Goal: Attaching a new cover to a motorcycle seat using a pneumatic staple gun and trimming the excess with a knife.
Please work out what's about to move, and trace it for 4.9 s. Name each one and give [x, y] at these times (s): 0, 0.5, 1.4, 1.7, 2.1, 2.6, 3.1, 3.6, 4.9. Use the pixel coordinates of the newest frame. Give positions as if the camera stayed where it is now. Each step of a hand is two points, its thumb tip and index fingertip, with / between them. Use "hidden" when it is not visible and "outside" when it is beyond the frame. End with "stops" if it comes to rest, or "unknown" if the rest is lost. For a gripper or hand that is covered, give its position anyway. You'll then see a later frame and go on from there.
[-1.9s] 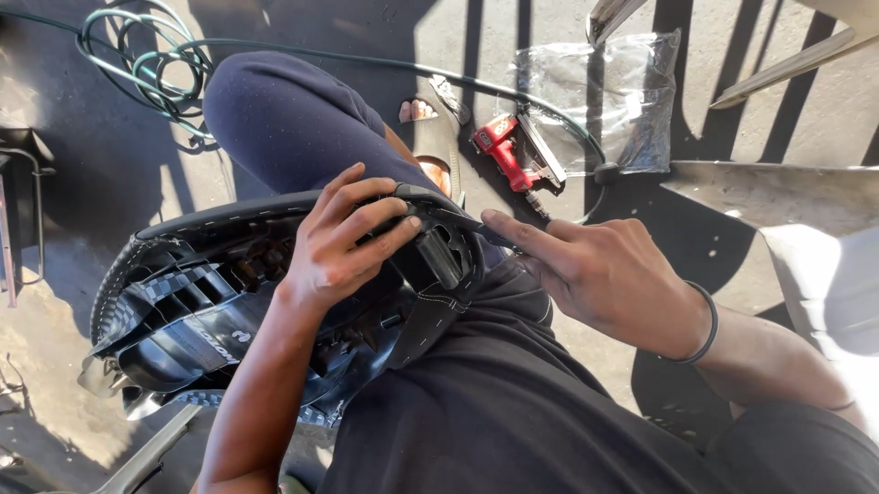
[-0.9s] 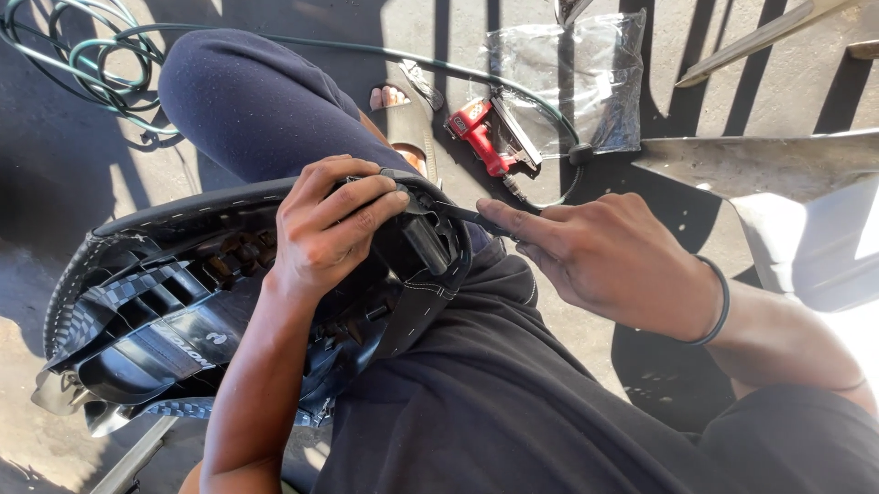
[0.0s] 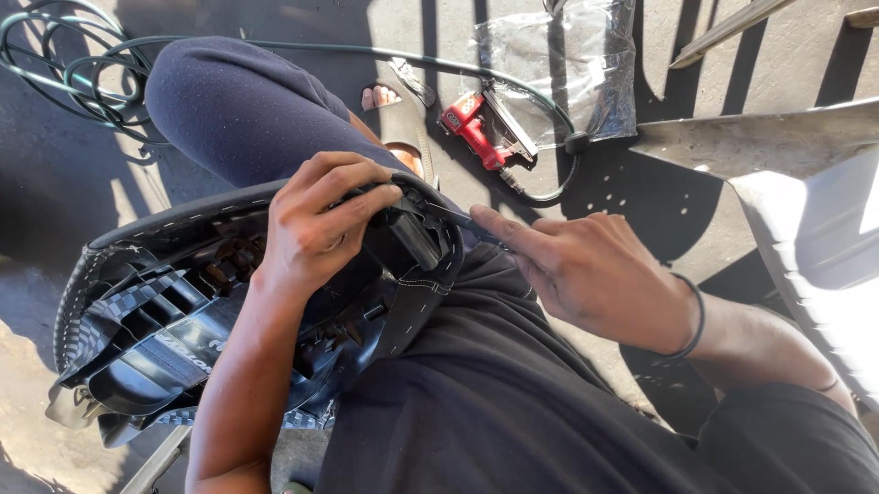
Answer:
black motorcycle seat with cover: [244, 299] [248, 299] [248, 302] [259, 301] [262, 305] [259, 308] [254, 306] [256, 309] [183, 240]
metal utility knife: [483, 231] [501, 261] [507, 269] [503, 272] [506, 275] [505, 283] [503, 290] [501, 297] [462, 149]
left hand: [369, 185]/[395, 191] [372, 183]/[394, 189] [391, 220]/[416, 225] [464, 255]/[422, 238] [448, 239]/[440, 245] [455, 250]/[451, 253] [455, 260]/[453, 262] [446, 271]/[444, 278] [380, 71]/[353, 66]
right hand: [527, 252]/[475, 206] [538, 281]/[492, 231] [534, 294]/[495, 235] [524, 300]/[492, 236] [522, 297]/[492, 239] [528, 310]/[498, 252] [527, 315]/[498, 259] [523, 320]/[494, 263] [464, 195]/[484, 109]

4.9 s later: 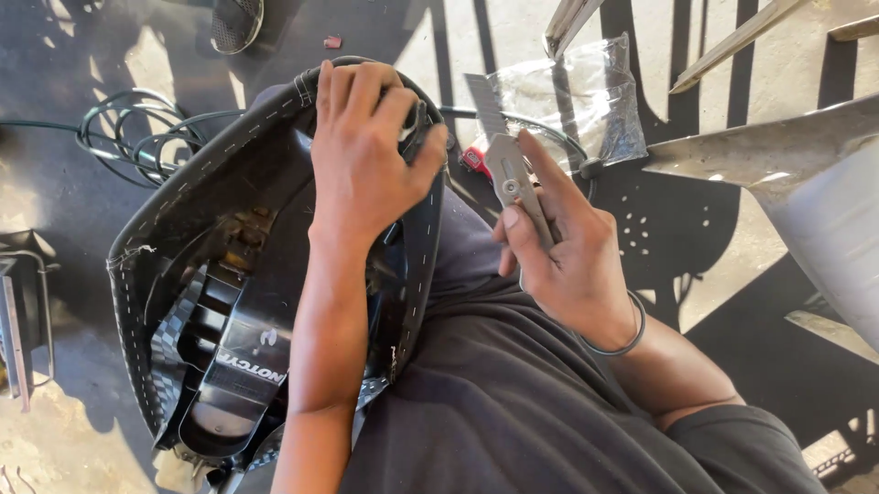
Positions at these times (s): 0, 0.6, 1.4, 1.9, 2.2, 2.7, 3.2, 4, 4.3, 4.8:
black motorcycle seat with cover: [275, 268] [293, 238] [294, 235] [279, 246] [275, 250] [279, 251] [276, 253] [258, 253] [249, 267] [239, 276]
metal utility knife: [508, 172] [471, 195] [463, 185] [473, 179] [482, 168] [479, 184] [468, 179] [447, 171] [449, 186] [436, 209]
left hand: [431, 118]/[409, 116] [424, 114]/[426, 118] [427, 123]/[429, 128] [408, 150]/[424, 140] [427, 151]/[399, 157] [421, 152]/[408, 163] [422, 156]/[409, 164] [415, 158]/[402, 169] [413, 161]/[399, 160] [410, 162]/[395, 165]
right hand: [513, 210]/[525, 138] [480, 230]/[479, 162] [474, 222]/[468, 158] [505, 211]/[473, 152] [527, 195]/[488, 155] [508, 209]/[480, 156] [503, 209]/[470, 159] [483, 202]/[472, 194] [483, 210]/[474, 206] [455, 231]/[446, 206]

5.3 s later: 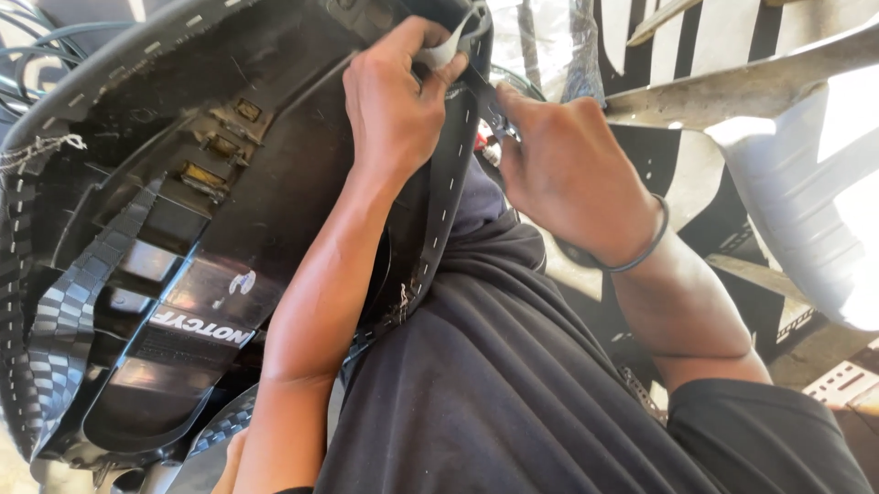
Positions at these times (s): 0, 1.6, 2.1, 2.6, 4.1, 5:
black motorcycle seat with cover: [233, 213] [240, 233] [192, 152] [276, 262] [198, 344] [201, 341]
metal utility knife: [494, 113] [679, 54] outside outside outside hidden
left hand: [460, 55]/[445, 58] [65, 28]/outside outside [214, 410]/[244, 434] outside outside/[3, 405]
right hand: [511, 147]/[495, 97] [659, 91]/[678, 29] unknown

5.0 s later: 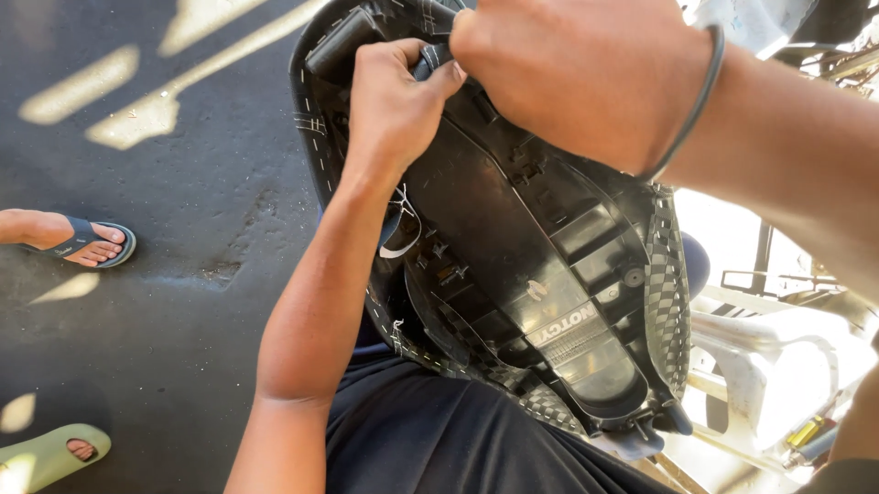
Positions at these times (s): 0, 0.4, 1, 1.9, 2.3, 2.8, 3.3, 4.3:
black motorcycle seat with cover: [501, 233] [497, 231] [500, 235] [500, 230] [505, 233] [507, 228] [506, 221] [487, 245]
metal utility knife: hidden hidden [529, 84] [591, 128] [594, 126] [596, 132] [615, 157] [718, 265]
left hand: [462, 68]/[417, 94] [462, 78]/[435, 101] [452, 99]/[440, 113] [424, 123]/[417, 131] [515, 145]/[496, 86] [525, 117]/[531, 132] [503, 184]/[496, 173] [604, 244]/[573, 201]
right hand: [530, 42]/[545, 79] [566, 51]/[599, 104] [626, 99]/[609, 95] [702, 158]/[616, 111] [713, 147]/[667, 141] [691, 157]/[641, 128] [725, 192]/[645, 144] [716, 279]/[714, 254]

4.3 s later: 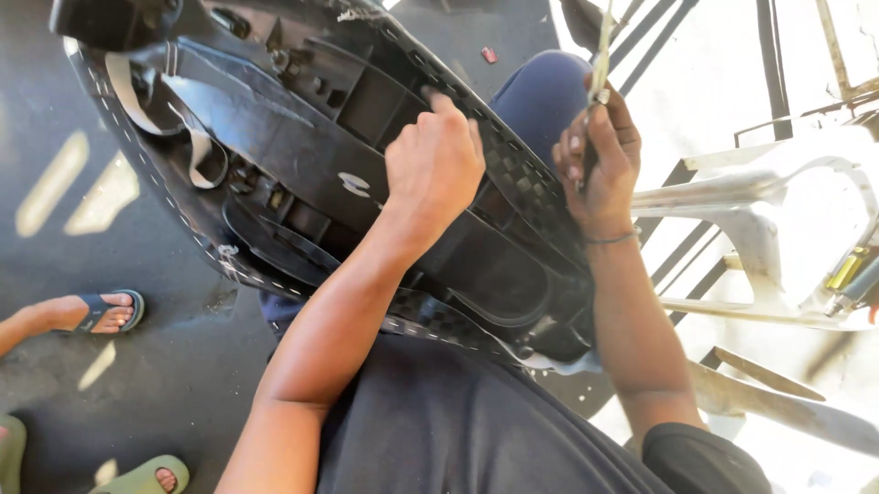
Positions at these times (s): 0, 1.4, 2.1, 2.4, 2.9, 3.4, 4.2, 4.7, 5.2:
metal utility knife: [597, 89] [475, 111] [469, 108] [474, 112] [473, 107] [483, 99] [522, 136] [525, 143] [555, 171]
left hand: [471, 121]/[425, 91] [462, 109]/[474, 113] [464, 115]/[474, 116] [466, 117]/[475, 120] [465, 120]/[474, 124] [470, 118]/[473, 121] [461, 124]/[468, 138] [488, 140]/[473, 168] [479, 146]/[461, 174]
right hand: [600, 106]/[589, 79] [531, 146]/[487, 109] [528, 149]/[485, 113] [525, 148]/[485, 112] [538, 148]/[486, 107] [549, 136]/[499, 98] [575, 172]/[538, 135] [588, 176]/[543, 137] [616, 208]/[573, 171]

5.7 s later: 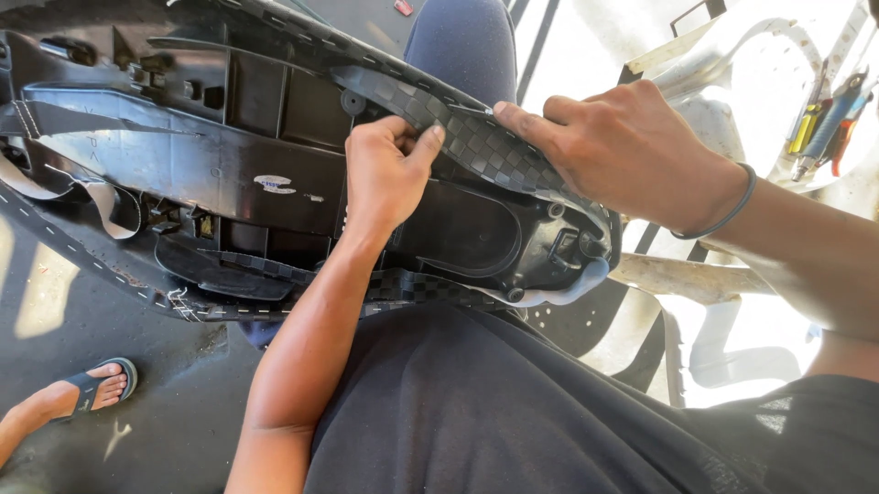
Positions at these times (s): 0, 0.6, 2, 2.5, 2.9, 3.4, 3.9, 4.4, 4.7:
black motorcycle seat with cover: [282, 172] [284, 162] [303, 173] [310, 182] [302, 188] [332, 184] [341, 176] [389, 161] [384, 162]
metal utility knife: [488, 111] [500, 122] [574, 169] [596, 178] [584, 166] [575, 161] [575, 156] [561, 155] [580, 165]
left hand: [440, 125]/[428, 154] [435, 131]/[425, 162] [416, 149]/[402, 183] [396, 143]/[370, 185] [340, 138]/[329, 165] [478, 169]/[454, 155] [490, 176]/[460, 170] [502, 171]/[487, 172] [495, 185]/[480, 183]
right hand: [544, 131]/[502, 105] [564, 146]/[516, 116] [635, 192]/[589, 167] [657, 201]/[612, 174] [643, 186]/[599, 163] [635, 178]/[589, 157] [648, 171]/[591, 149] [634, 165]/[575, 144] [646, 178]/[588, 155]

